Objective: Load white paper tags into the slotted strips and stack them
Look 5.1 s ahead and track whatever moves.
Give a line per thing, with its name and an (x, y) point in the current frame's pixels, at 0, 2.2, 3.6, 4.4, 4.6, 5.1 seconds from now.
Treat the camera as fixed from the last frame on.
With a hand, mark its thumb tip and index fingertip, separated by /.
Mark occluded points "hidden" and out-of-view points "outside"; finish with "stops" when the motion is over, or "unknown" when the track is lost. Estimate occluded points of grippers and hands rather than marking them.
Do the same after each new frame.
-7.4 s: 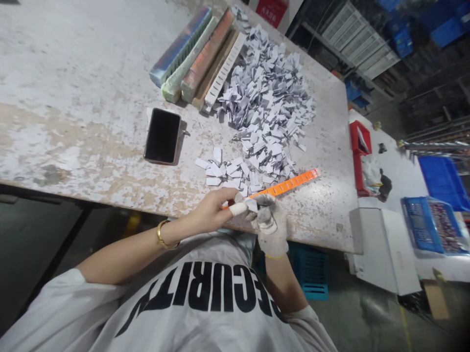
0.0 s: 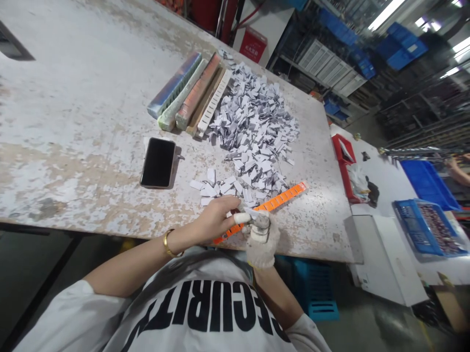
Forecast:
small bunch of white tags: (257, 218) (249, 212) (240, 240) (242, 231) (232, 233) (227, 233)
left hand: (249, 213)/(232, 219) (247, 218)/(237, 217) (236, 228)/(233, 228) (230, 231)/(228, 224) (227, 247)/(219, 230) (224, 243)/(219, 236)

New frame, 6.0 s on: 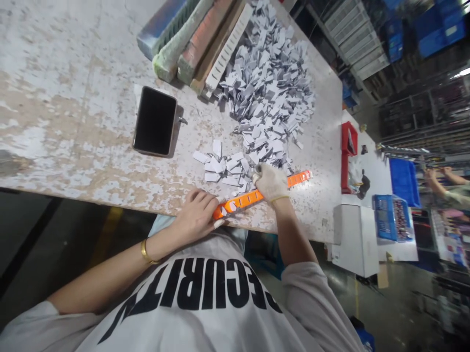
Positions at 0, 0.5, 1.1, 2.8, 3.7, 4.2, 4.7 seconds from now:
small bunch of white tags: hidden (267, 175) (260, 187) (270, 205) (265, 211) (251, 204) (242, 207)
left hand: (225, 219)/(220, 207) (219, 208)/(214, 198) (262, 191)/(246, 192) (267, 199)/(243, 202) (260, 204)/(258, 200) (237, 207)/(233, 190) (217, 216)/(218, 209)
right hand: (254, 173)/(259, 171) (261, 171)/(261, 169) (264, 177)/(265, 182) unknown

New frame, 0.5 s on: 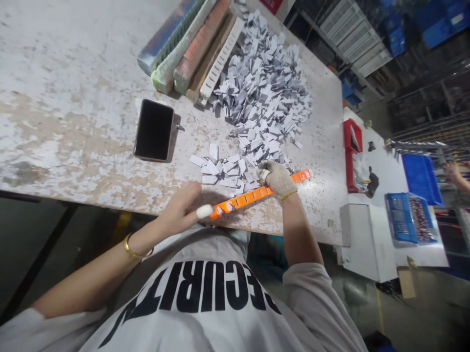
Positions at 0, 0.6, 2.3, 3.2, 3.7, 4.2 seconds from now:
small bunch of white tags: (264, 175) (252, 186) (258, 202) (258, 210) (247, 204) (240, 207)
left hand: (213, 208)/(209, 199) (252, 189)/(238, 191) (254, 196)/(234, 201) (248, 202)/(247, 197) (230, 206)/(227, 191) (214, 217)/(215, 210)
right hand: (258, 171)/(257, 170) (257, 176)/(259, 181) unknown

